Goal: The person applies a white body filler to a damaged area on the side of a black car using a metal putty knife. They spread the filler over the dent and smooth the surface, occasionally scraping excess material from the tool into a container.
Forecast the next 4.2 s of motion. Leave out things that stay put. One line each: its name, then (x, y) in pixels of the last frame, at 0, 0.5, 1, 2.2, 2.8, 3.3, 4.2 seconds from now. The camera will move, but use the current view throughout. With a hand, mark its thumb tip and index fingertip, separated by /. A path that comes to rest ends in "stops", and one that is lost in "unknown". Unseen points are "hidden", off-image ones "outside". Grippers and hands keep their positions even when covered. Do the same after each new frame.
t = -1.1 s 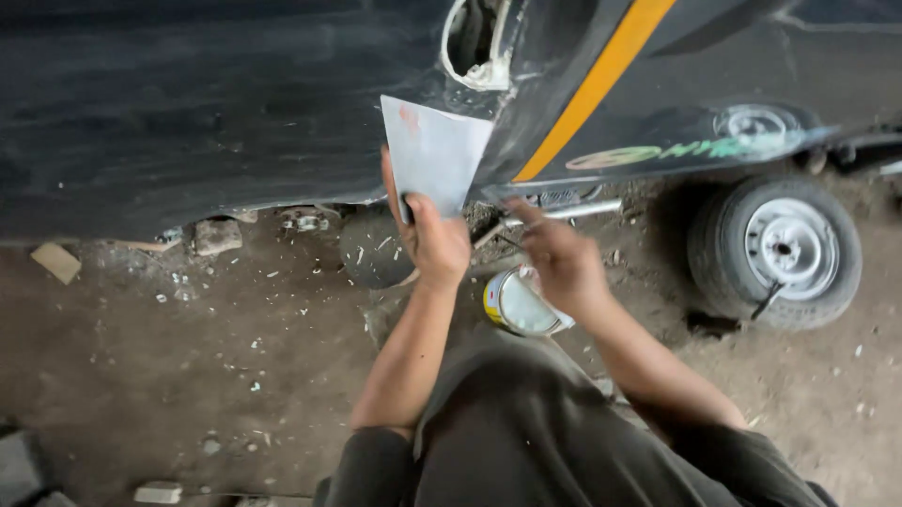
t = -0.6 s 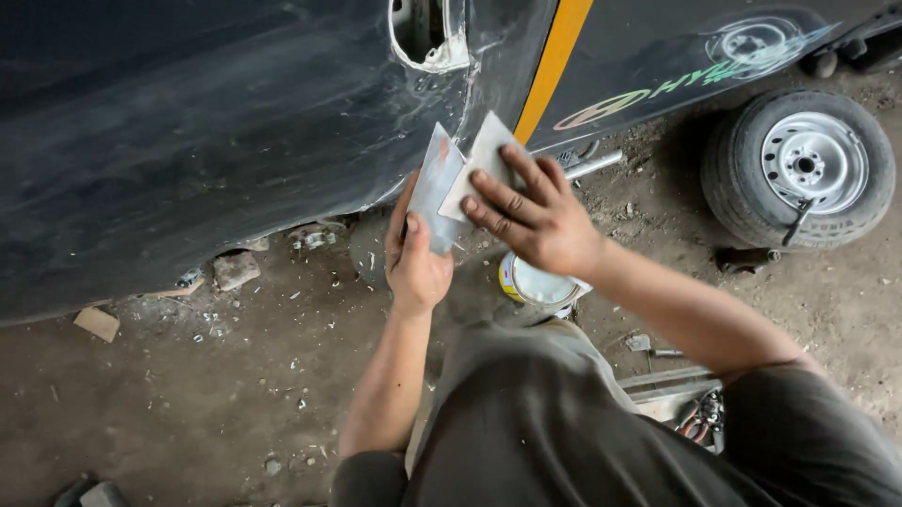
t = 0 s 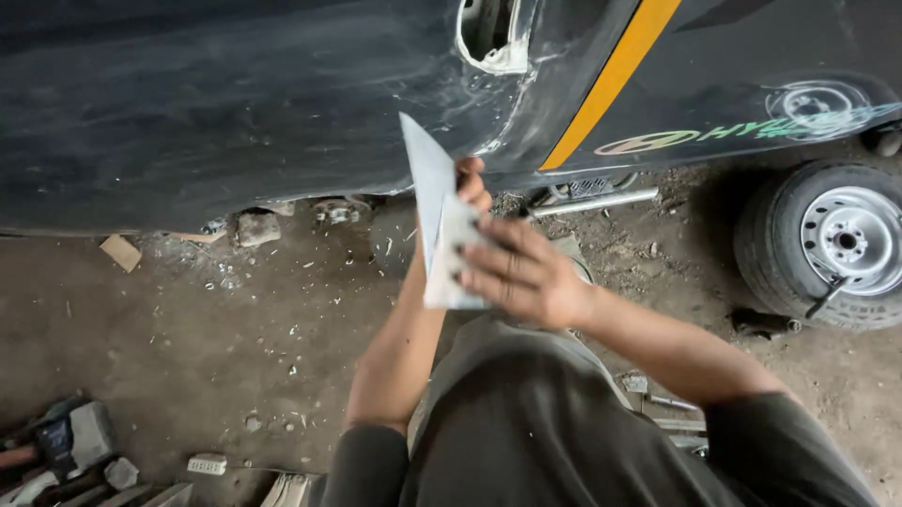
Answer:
metal putty knife with red stain: (428, 176) (470, 276) (485, 189) (503, 185) (458, 175) (487, 192) (458, 206)
metal putty knife spreader: (458, 253) (500, 209) (570, 124) (545, 170) (532, 184) (522, 196) outside
left hand: (442, 179)/(477, 165) (489, 196)/(506, 196) (450, 187)/(462, 173) (462, 175)/(470, 164) (421, 175)/(428, 159) (476, 210)/(476, 191) (433, 217)/(429, 197)
right hand: (479, 285)/(461, 270) (519, 195)/(527, 176) (599, 141)/(612, 81) (581, 215)/(556, 143) (573, 231)/(561, 192) (522, 259)/(495, 231) (645, 2)/outside

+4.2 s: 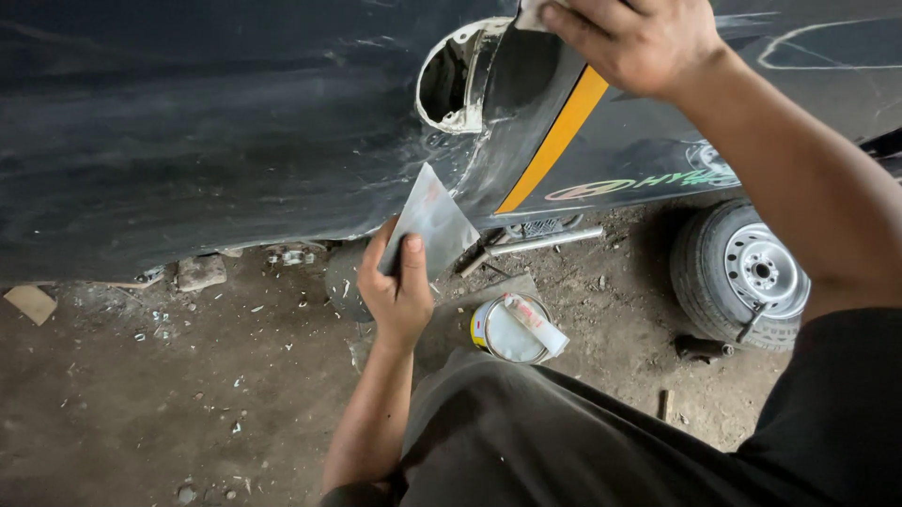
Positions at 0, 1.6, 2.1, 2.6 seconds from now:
metal putty knife with red stain: (431, 225) (437, 235) (443, 240) (446, 242)
left hand: (408, 237)/(403, 219) (412, 232)/(415, 217) (419, 234)/(419, 219) (425, 236)/(427, 221)

